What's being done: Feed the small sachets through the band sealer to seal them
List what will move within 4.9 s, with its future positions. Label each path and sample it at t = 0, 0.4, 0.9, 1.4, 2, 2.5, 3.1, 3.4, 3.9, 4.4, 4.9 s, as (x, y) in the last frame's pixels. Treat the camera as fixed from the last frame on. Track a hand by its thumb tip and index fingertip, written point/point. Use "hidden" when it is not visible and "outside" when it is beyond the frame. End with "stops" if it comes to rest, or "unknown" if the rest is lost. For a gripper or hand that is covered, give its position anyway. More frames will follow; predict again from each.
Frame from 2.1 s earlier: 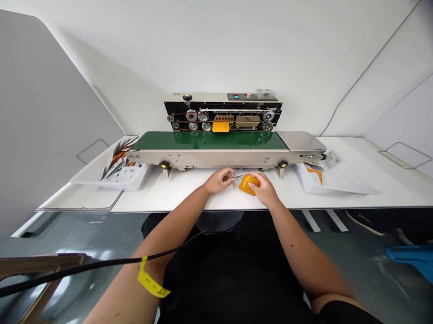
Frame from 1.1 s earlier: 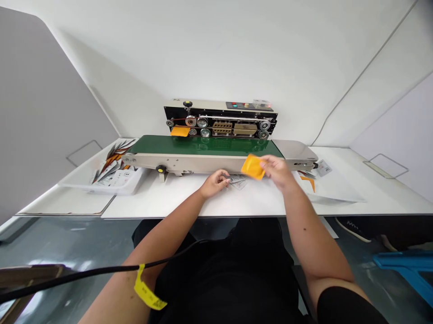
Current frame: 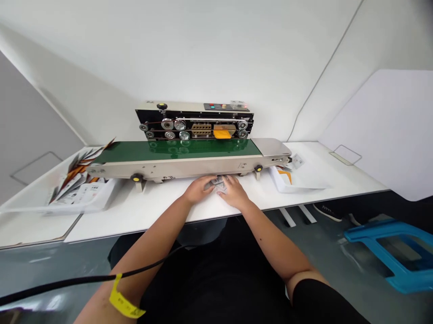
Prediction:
white printed sachet: (218, 184) (219, 188) (224, 183) (219, 192) (231, 172) (248, 135) (217, 138) stops
white printed sachet: hidden hidden hidden hidden hidden hidden (206, 190) (214, 188) (215, 187) (224, 171) (243, 135)
left hand: (215, 187)/(218, 178) (216, 191)/(218, 182) (210, 184)/(213, 183) (216, 194)/(217, 184) (213, 188)/(216, 184) (212, 190)/(216, 185) (213, 191)/(216, 182) (214, 188)/(217, 185) (213, 184)/(212, 178) (213, 187)/(213, 180) (215, 198)/(218, 188)
right hand: (219, 190)/(219, 178) (222, 192)/(217, 179) (232, 187)/(229, 175) (227, 188)/(226, 185) (243, 169)/(239, 161) (251, 134)/(256, 131) (215, 195)/(212, 181) (221, 188)/(216, 183) (226, 182)/(223, 178) (246, 166)/(247, 164) (251, 137)/(253, 134)

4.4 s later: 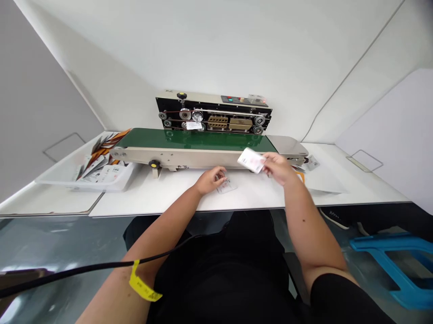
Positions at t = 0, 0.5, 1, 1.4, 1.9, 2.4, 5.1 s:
white printed sachet: (252, 160) (264, 128) (248, 128) (248, 128) (248, 128) (248, 128) hidden
white printed sachet: (226, 185) (226, 185) (225, 177) (229, 180) (231, 186) (231, 189) (185, 124)
left hand: (226, 180)/(226, 173) (227, 190)/(229, 181) (225, 183)/(226, 170) (229, 183)/(227, 179) (229, 184)/(228, 176) (227, 186)/(224, 178) (228, 180)/(227, 179)
right hand: (261, 161)/(261, 159) (267, 133)/(269, 129) (240, 177)/(242, 169) (233, 181)/(230, 179) (235, 181)/(230, 180) (233, 184)/(231, 183) (311, 165)/(310, 161)

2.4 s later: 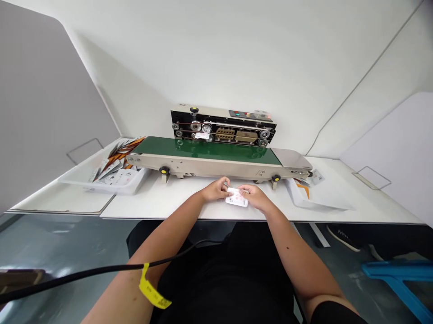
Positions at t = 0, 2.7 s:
white printed sachet: (237, 197) (197, 134)
right hand: (238, 192)/(236, 192) (316, 178)/(315, 174)

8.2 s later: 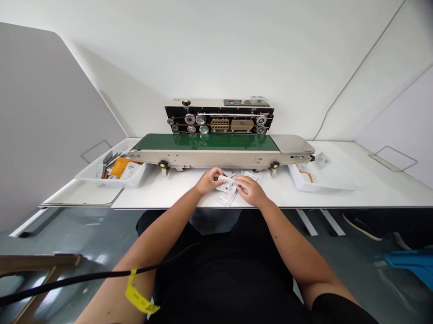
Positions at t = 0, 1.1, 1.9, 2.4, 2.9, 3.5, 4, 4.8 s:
white printed sachet: (227, 184) (228, 187) (269, 140) (263, 129) (245, 129) stops
left hand: (227, 183)/(222, 176) (226, 180)/(224, 178) (225, 178)/(223, 178) (222, 177)/(221, 178) (223, 187)/(226, 175) (221, 183)/(219, 171) (216, 175)/(215, 177) (225, 188)/(227, 175)
right hand: (239, 188)/(232, 185) (238, 186)/(236, 184) (270, 144)/(268, 144) (264, 129)/(269, 130) (231, 183)/(227, 174) (226, 191)/(221, 181) stops

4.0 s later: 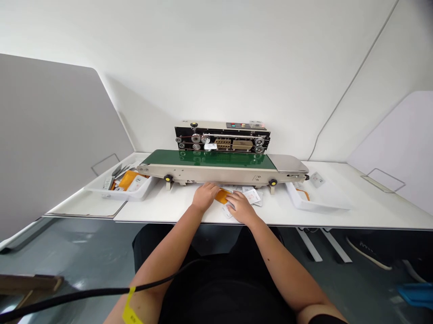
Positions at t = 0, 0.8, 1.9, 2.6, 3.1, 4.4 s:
orange sachet: (222, 196) (226, 194) (225, 203) (283, 149) (257, 148) (215, 148)
left hand: (219, 190)/(217, 192) (227, 203)/(230, 191) (225, 198)/(222, 194) (219, 210)/(223, 198) (220, 214)/(223, 197) (215, 198)/(212, 193)
right hand: (228, 205)/(224, 198) (228, 206)/(222, 195) (232, 197)/(230, 197) (285, 151)/(287, 150) (265, 151)/(266, 148) (227, 198)/(226, 198)

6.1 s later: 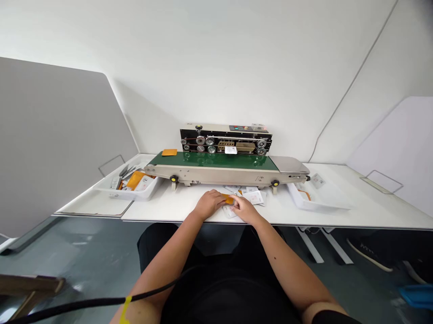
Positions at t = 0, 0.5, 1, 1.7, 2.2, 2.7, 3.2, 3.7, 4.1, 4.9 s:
orange sachet: (228, 199) (224, 197) (226, 198) (227, 191) (277, 149) (254, 151) (238, 150) stops
white printed sachet: (230, 212) (230, 212) (230, 212) (230, 212) (230, 212) (230, 212) (232, 215) (229, 198) (225, 201) (247, 170)
left hand: (227, 203)/(228, 202) (219, 197)/(219, 191) (221, 201)/(222, 188) (218, 197)/(217, 187) (217, 199)/(218, 190) (218, 200)/(220, 191) (219, 200)/(221, 199) (221, 200)/(222, 190) (221, 201)/(222, 199) (219, 200)/(222, 190)
right hand: (233, 208)/(228, 197) (232, 194)/(229, 194) (233, 194)/(232, 195) (230, 195)/(230, 192) (280, 150)/(285, 147) (262, 151)/(264, 148) (232, 226)/(225, 208) (230, 197)/(230, 195) (228, 204)/(228, 200) (254, 175)/(256, 169)

